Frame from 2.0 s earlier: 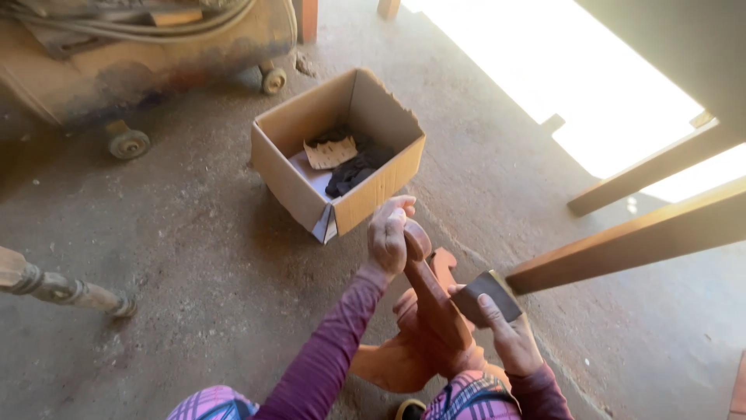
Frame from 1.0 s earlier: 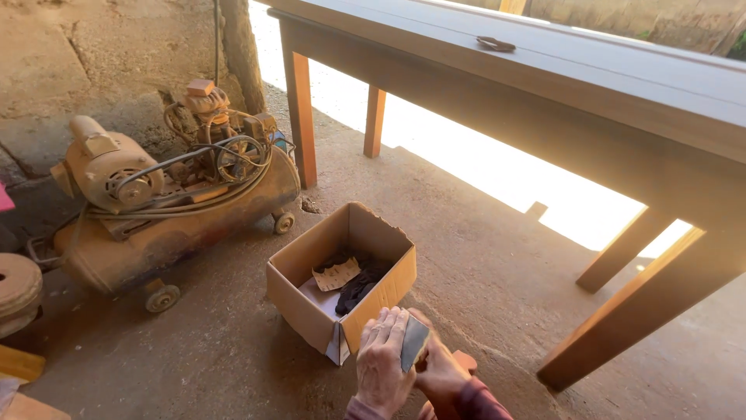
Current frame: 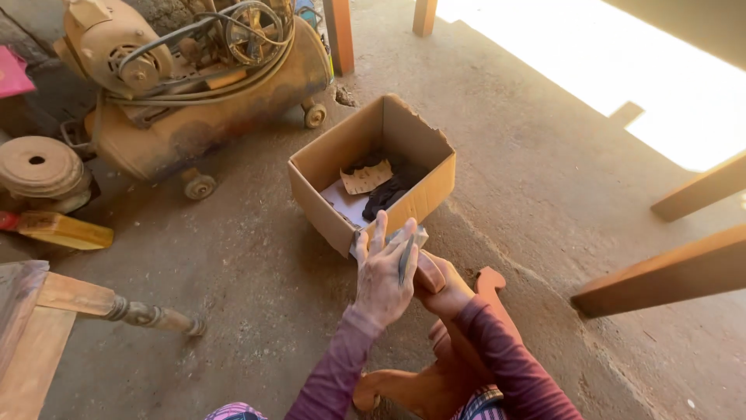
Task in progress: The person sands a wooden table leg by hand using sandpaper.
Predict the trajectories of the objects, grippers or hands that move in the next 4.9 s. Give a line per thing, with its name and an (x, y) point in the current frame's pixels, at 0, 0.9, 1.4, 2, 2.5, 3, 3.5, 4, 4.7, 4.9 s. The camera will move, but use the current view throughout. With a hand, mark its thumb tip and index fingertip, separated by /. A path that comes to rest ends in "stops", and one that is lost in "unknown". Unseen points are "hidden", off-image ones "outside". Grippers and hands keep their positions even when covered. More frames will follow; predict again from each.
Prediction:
folded gray sandpaper: (404, 253) (407, 248) (418, 293) (407, 303) (402, 264) (413, 312) (449, 322) (444, 319) outside (481, 406)
left hand: (411, 255)/(420, 240) (410, 248)/(419, 234) (427, 288)/(409, 265) (421, 285)/(416, 266) (406, 266)/(436, 258) (420, 301)/(415, 282) (474, 342)/(453, 311) (452, 316)/(425, 287) outside/(486, 392) (491, 412)/(474, 374)
right hand: (404, 289)/(397, 264) (405, 286)/(399, 257) (439, 330)/(436, 298) (451, 322)/(448, 299) (451, 327)/(456, 309) (462, 313)/(445, 304) (463, 314)/(430, 317) (463, 317)/(430, 320) (448, 314)/(421, 316) (444, 315)/(423, 325)

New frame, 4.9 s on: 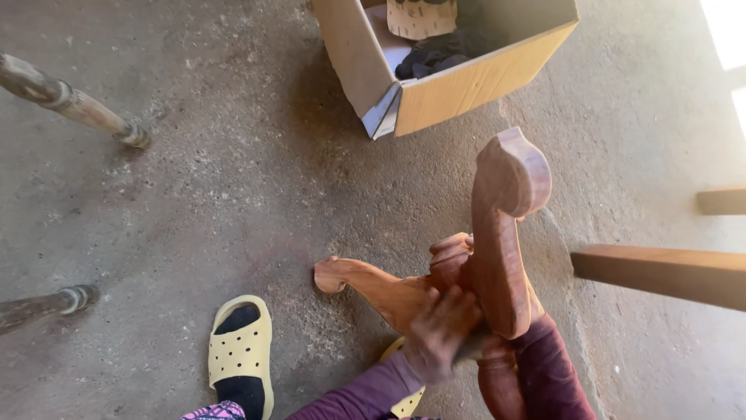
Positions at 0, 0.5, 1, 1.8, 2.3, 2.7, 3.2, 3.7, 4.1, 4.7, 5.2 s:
folded gray sandpaper: (469, 342) (355, 263) (328, 259) (386, 276) (365, 265) (415, 234) (448, 205) (411, 258) (474, 354) (353, 302) (347, 292)
left hand: (476, 350)/(475, 308) (376, 292)/(378, 264) (324, 262)/(327, 238) (380, 278)/(400, 264) (364, 268)/(371, 257) (418, 242)/(428, 242) (464, 227)/(479, 249) (415, 269)/(434, 253) (464, 365)/(483, 347) (353, 304)/(373, 294) (341, 292)/(362, 277)
right hand: (488, 242)/(446, 241) (489, 232)/(451, 241) (490, 240)/(453, 237) (468, 241)/(471, 207) (480, 273)/(476, 236) (479, 301)/(505, 281) (529, 310)/(515, 281) (516, 331)/(531, 309) (495, 357)/(542, 340) (479, 394)/(545, 369) (481, 392)/(548, 376)

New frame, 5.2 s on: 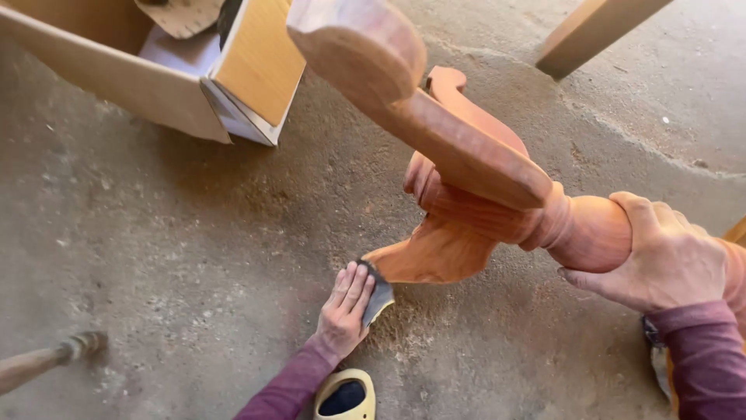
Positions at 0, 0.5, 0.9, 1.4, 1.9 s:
folded gray sandpaper: (377, 294) (419, 252) (431, 250) (402, 239) (386, 249)
left hand: (373, 298)/(375, 271) (403, 269)/(405, 239) (411, 264)/(411, 231) (391, 249)/(394, 230) (384, 253)/(391, 238)

